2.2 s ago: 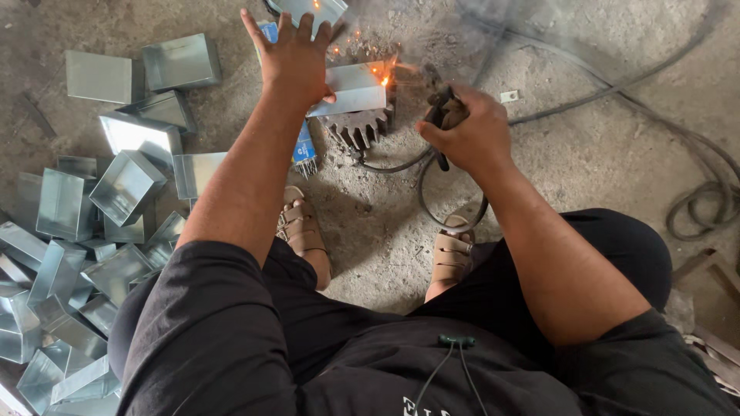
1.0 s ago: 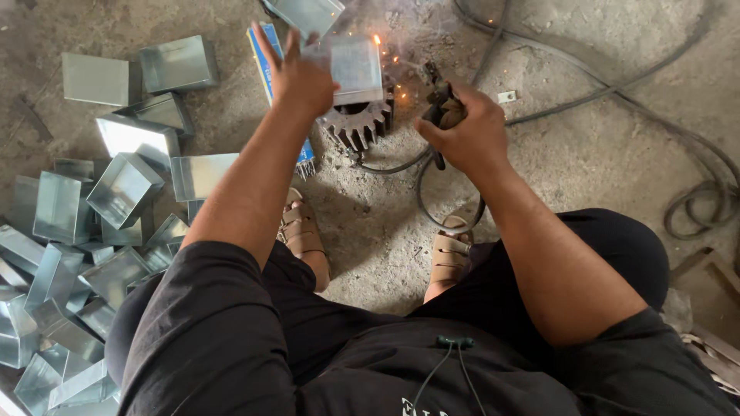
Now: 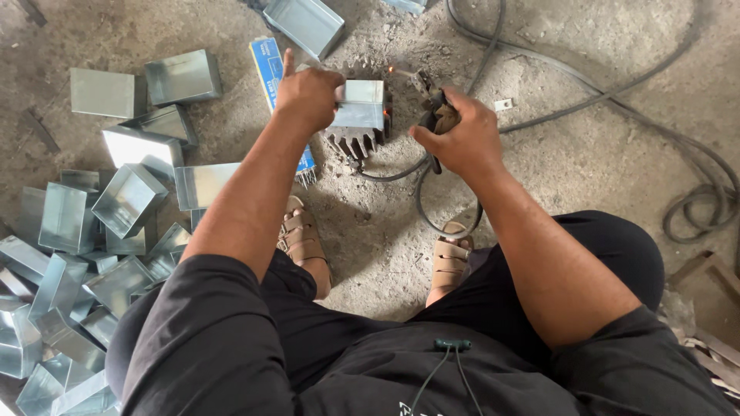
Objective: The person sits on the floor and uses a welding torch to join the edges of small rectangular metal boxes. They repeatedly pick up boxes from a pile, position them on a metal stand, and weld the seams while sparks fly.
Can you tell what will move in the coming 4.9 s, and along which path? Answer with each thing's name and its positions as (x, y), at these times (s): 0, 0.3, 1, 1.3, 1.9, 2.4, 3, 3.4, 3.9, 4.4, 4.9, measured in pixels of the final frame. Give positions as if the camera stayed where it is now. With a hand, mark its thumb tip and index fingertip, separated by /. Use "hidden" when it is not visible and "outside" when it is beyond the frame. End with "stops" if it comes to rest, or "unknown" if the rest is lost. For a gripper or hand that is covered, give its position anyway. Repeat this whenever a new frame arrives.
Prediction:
welding torch (electrode holder): (435, 110) (428, 115) (427, 120) (425, 120) (458, 84) (424, 112) (421, 114) (426, 117) (443, 91) (450, 89) (450, 90)
rectangular sheet metal box: (357, 104) (360, 103) (358, 100) (357, 100) (359, 103) (358, 100) (357, 101) (361, 100) (360, 103) (341, 140) hidden
left hand: (325, 104)/(340, 94) (325, 98)/(344, 89) (329, 95)/(333, 90) (335, 95)/(333, 84) (335, 95)/(330, 86) (336, 88)/(337, 85) (324, 91)/(342, 84) (329, 90)/(334, 84) (327, 97)/(342, 88) (322, 112)/(336, 103) (274, 120)/(269, 122)
right hand: (412, 131)/(437, 100) (408, 139)/(438, 100) (408, 142)/(427, 110) (410, 144)/(428, 111) (434, 101)/(455, 90) (410, 135)/(428, 103) (408, 138)/(427, 114) (412, 136)/(428, 100) (420, 110)/(440, 96) (426, 102)/(450, 85) (426, 103)/(448, 95)

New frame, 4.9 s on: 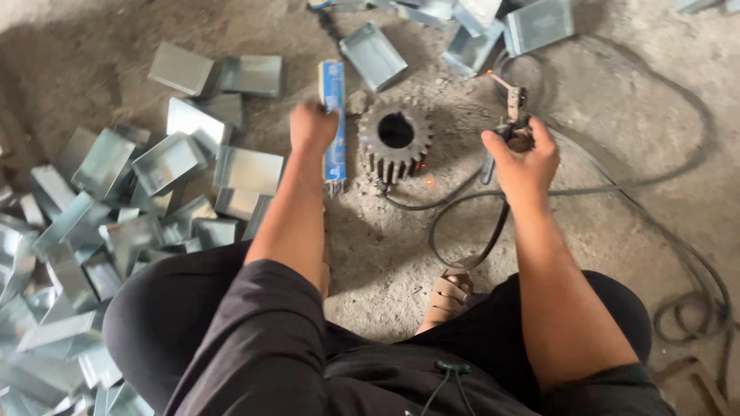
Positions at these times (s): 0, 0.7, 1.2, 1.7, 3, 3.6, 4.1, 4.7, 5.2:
welding torch (electrode holder): (512, 127) (492, 120) (499, 124) (506, 125) (461, 144) (458, 146) (468, 157) (468, 158) (466, 148)
rectangular sheet metal box: (249, 170) (249, 170) (346, 94) (385, 120) (398, 114) stops
left hand: (331, 113)/(326, 114) (313, 196)/(304, 190) (354, 110)/(348, 98) (426, 136)/(417, 111) (375, 126)/(368, 100) (377, 125)/(368, 100) stops
right hand: (487, 133)/(509, 132) (469, 134)/(489, 129) (475, 134)/(496, 128) (479, 138)/(506, 123) (443, 163)/(474, 133) (443, 167)/(468, 136) (456, 147)/(466, 146) (454, 148)/(463, 152) (445, 165)/(475, 139)

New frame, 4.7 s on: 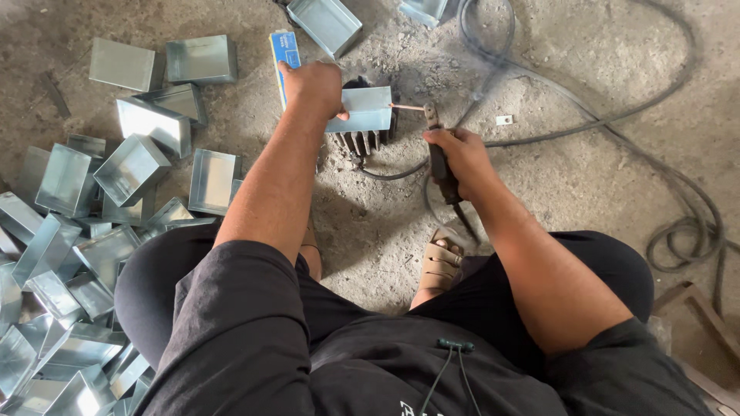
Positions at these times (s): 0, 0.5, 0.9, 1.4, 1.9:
welding torch (electrode holder): (438, 146) (435, 136) (432, 137) (432, 138) (448, 164)
right hand: (423, 137)/(433, 138) (415, 156)/(443, 125) (417, 159)/(440, 128) (417, 160)/(439, 130) (428, 143)/(439, 138)

